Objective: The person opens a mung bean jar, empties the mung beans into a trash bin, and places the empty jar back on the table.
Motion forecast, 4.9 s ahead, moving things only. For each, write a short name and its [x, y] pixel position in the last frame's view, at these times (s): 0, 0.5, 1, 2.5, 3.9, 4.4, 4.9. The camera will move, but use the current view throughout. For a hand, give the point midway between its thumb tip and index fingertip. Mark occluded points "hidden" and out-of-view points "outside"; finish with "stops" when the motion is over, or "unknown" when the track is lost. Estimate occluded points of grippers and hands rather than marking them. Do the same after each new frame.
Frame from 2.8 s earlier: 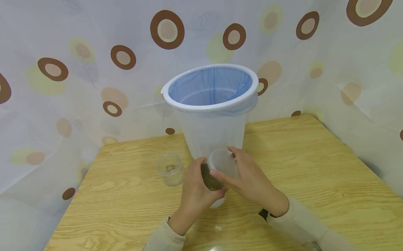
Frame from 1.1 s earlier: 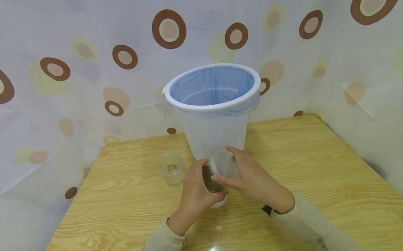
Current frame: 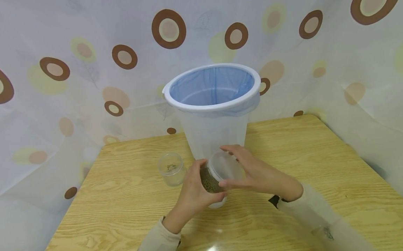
translucent round jar lid: [225, 168] [227, 166] [228, 166] [249, 154] [261, 153] stops
right hand: [225, 162] [227, 159] [227, 162] [249, 145] [265, 147] stops

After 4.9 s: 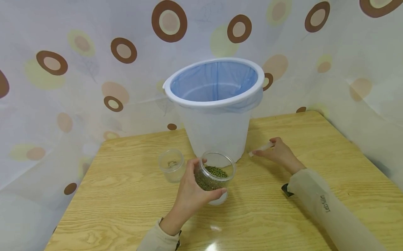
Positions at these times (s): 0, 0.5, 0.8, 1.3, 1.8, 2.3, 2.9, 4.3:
clear plastic mung bean jar: [215, 172] [215, 173] [216, 173] [212, 173] [204, 173] [187, 166] [170, 143] hidden
translucent round jar lid: [261, 149] [261, 153] [261, 154] [261, 156] [262, 157] stops
left hand: [219, 173] [220, 173] [220, 173] [217, 173] [210, 172] [194, 167] [179, 144] unknown
right hand: [264, 144] [264, 150] [264, 153] [265, 157] [266, 155] [273, 116] [272, 72] unknown

